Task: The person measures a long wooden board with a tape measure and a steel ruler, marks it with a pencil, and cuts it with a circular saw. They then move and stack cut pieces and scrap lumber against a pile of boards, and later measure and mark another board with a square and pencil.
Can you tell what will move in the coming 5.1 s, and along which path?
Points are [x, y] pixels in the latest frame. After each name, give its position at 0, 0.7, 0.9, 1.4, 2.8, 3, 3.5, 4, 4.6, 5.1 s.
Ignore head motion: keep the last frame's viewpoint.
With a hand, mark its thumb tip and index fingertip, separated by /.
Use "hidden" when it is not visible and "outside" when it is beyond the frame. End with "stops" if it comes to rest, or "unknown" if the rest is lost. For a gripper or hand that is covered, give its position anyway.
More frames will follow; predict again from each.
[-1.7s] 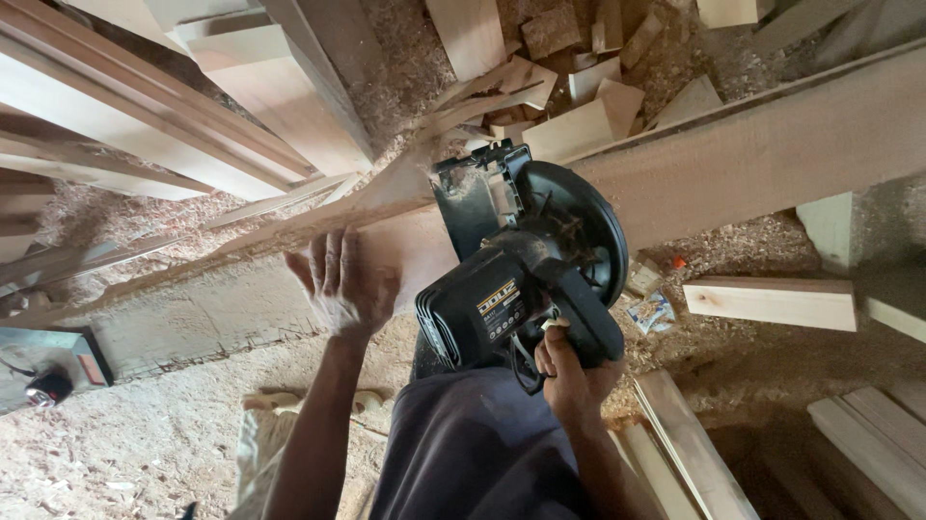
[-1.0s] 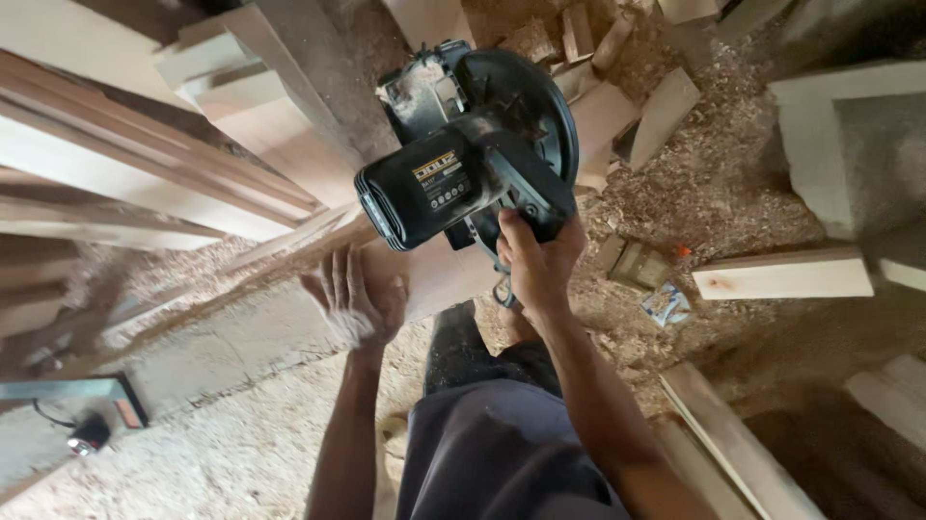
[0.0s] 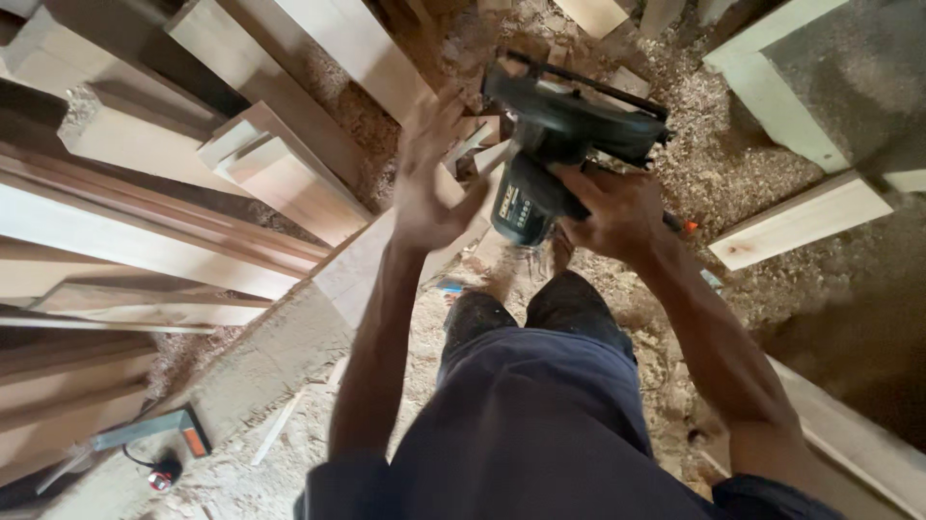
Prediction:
black circular saw: [567, 144] [603, 143] [605, 147] [625, 162] [595, 199] stops
long wooden board: [492, 157] [492, 157] [492, 157] [492, 157] [504, 188] [507, 193] [485, 220] [538, 164] [534, 166] [554, 179]
left hand: [481, 187]/[452, 120] [609, 161]/[629, 130] [613, 159]/[626, 140] [565, 173]/[559, 141] [394, 342]/[330, 344] [399, 346]/[333, 339] [419, 298]/[344, 303] [423, 258]/[344, 271] [425, 251]/[345, 270] [425, 250]/[347, 271]
right hand: [563, 204]/[555, 170] [610, 217]/[610, 175] [624, 219]/[618, 182] [617, 203]/[607, 177] [540, 156]/[563, 141] [539, 160]/[552, 158] [515, 228]/[512, 209] [562, 197]/[562, 164] [551, 194]/[551, 159] [578, 213]/[589, 200]

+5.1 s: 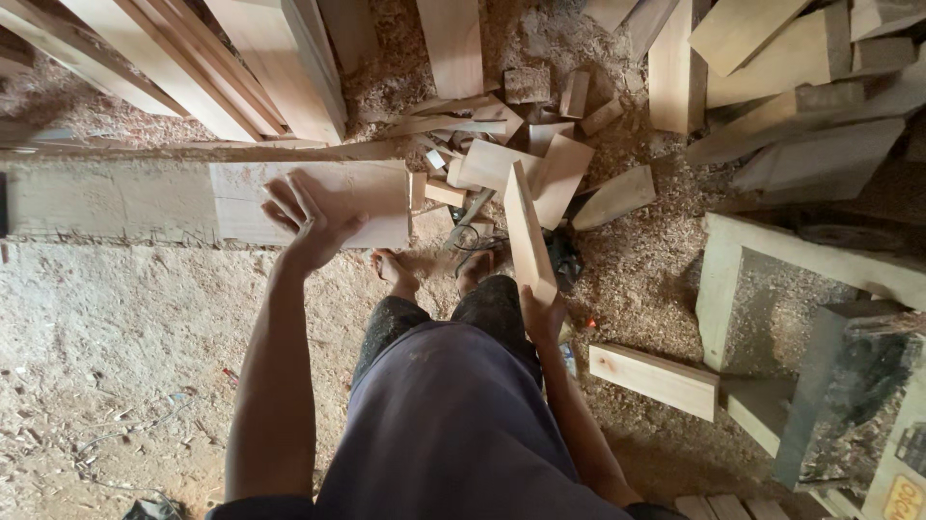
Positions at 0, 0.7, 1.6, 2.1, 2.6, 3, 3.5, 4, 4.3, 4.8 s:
long wooden board: [530, 234] [554, 180] [549, 270] [525, 243] [349, 145] [291, 114] [298, 122] [317, 76] [305, 90] [305, 90]
left hand: [370, 213]/[282, 173] [351, 139]/[311, 121] [352, 192]/[363, 198] [225, 98]/[252, 125] [152, 77]/[175, 77] [182, 144]/[186, 143] [201, 165]/[205, 164] [201, 167]/[207, 169] [212, 166]/[206, 170] [221, 169]/[193, 152]
right hand: [523, 279]/[541, 273] [633, 330]/[649, 324] [645, 344]/[662, 346] [699, 321]/[723, 325] [316, 214]/[316, 168] [256, 111]/[275, 91] [247, 96]/[249, 77] [203, 55]/outside [72, 96]/[61, 59] [112, 130]/[105, 65]

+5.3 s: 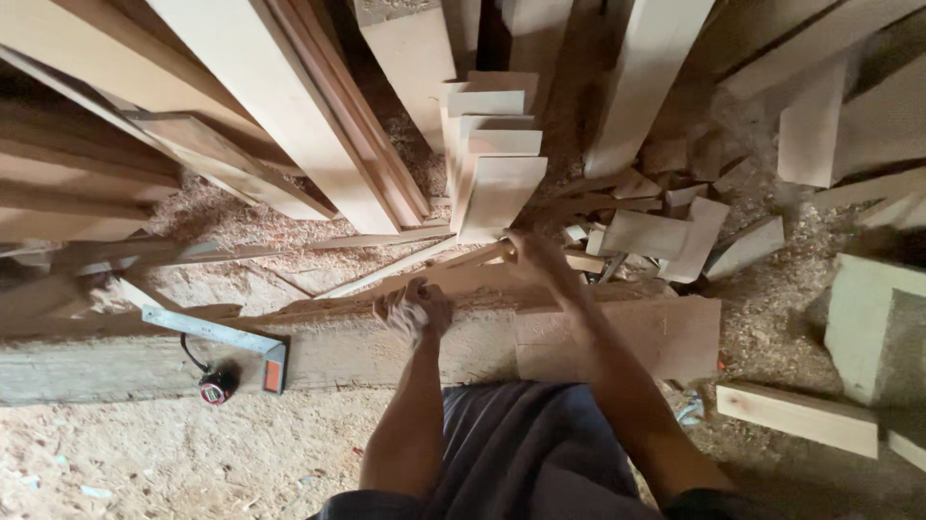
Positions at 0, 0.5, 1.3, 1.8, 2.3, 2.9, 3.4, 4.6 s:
long wooden board: [501, 196] [501, 196] [484, 202] [485, 209] [518, 200] stops
right hand: [497, 251]/[495, 226] [527, 219]/[522, 191] [492, 189]/[488, 95] [498, 195]/[493, 129] [499, 204]/[490, 122] [494, 203]/[479, 118] [496, 203]/[489, 119] [519, 191]/[532, 140]

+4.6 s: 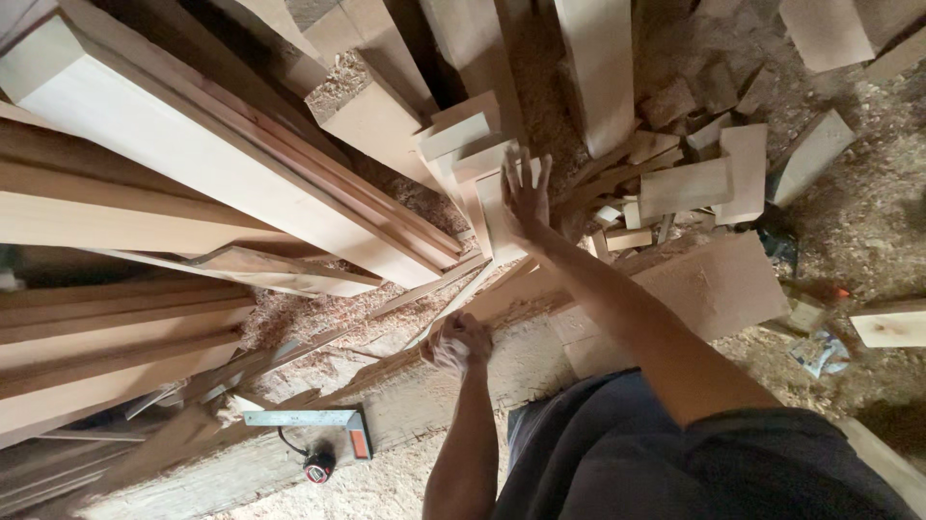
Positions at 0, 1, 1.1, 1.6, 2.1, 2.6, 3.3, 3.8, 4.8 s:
short wide wooden board: [680, 299] [680, 299] [680, 299] [680, 299] [680, 299] [680, 299] [655, 302] [674, 353] [652, 344]
left hand: [462, 312]/[463, 314] [458, 302]/[449, 303] [466, 306]/[452, 302] [568, 412]/[565, 408] [686, 448]/[684, 442] [626, 416]/[615, 401] [592, 343]/[537, 328] [566, 361]/[554, 348] [665, 329]/[636, 320]
right hand: [508, 203]/[501, 154] [750, 324]/[783, 294] [756, 329]/[784, 299] [778, 329]/[776, 297] [760, 308]/[748, 272] [749, 329]/[736, 298] [713, 279]/[737, 239] [737, 280]/[743, 273] [660, 285]/[661, 261]

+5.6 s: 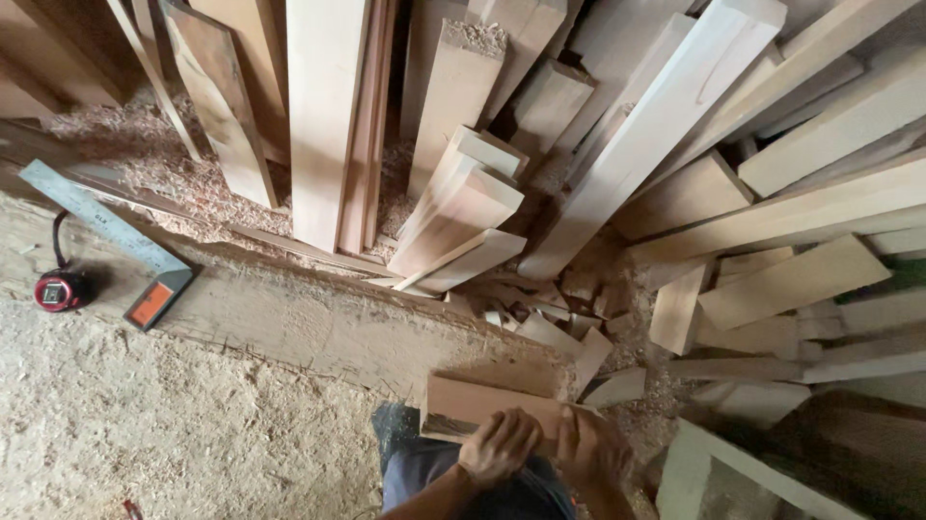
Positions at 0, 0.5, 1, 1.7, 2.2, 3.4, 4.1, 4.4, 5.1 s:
short wide wooden board: [499, 412] [508, 431] [513, 439] [507, 425] [507, 421] [517, 427] [517, 417] [516, 402] [509, 378]
left hand: [525, 446]/[529, 420] [536, 454]/[530, 439] [539, 454]/[538, 438] [546, 449]/[546, 428] [521, 454]/[533, 425] [505, 435]/[517, 423] [511, 421]/[519, 412] [509, 400]/[516, 394] [505, 385]/[507, 372]
right hand: [563, 418]/[569, 411] [582, 431]/[582, 431] [584, 455]/[590, 448] [582, 421]/[591, 394] [526, 323]/[577, 272] [742, 244]/[818, 211] [694, 262]/[740, 229] [711, 269]/[756, 240] [729, 262]/[775, 233]

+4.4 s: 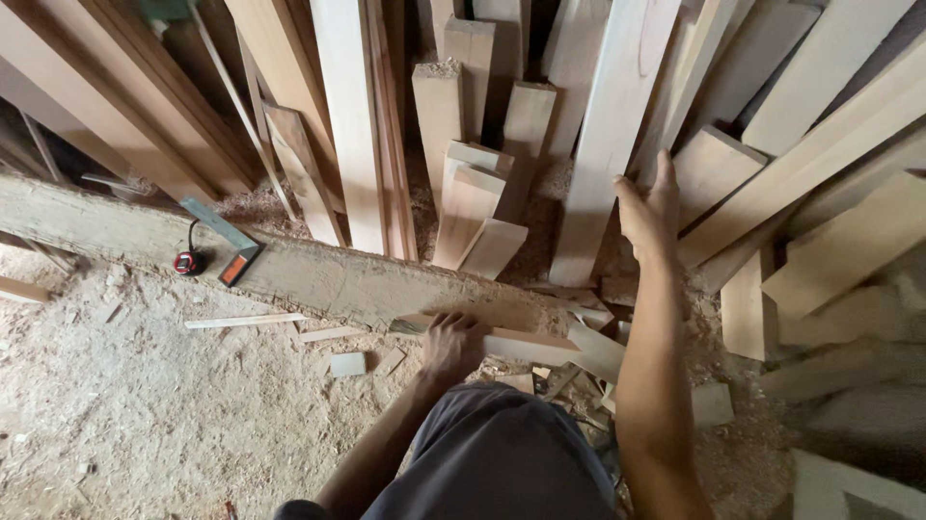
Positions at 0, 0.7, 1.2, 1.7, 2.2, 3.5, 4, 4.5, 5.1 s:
short wide wooden board: [488, 339] [486, 325] [488, 324] [486, 328] [492, 319] [488, 324] [488, 318] [463, 326] [453, 327]
left hand: [480, 336]/[487, 331] [483, 330]/[483, 319] [485, 331]/[484, 318] [489, 337]/[484, 313] [484, 335]/[485, 314] [481, 337]/[485, 318] [479, 333]/[483, 313] [475, 326]/[469, 285] [466, 323]/[448, 282]
right hand: [618, 178]/[663, 149] [601, 152]/[642, 124] [586, 170]/[634, 135] [602, 169]/[657, 139] [499, 286]/[508, 270] [501, 298]/[506, 283] [496, 297]/[500, 282] [480, 302]/[480, 273] [473, 324]/[486, 278]

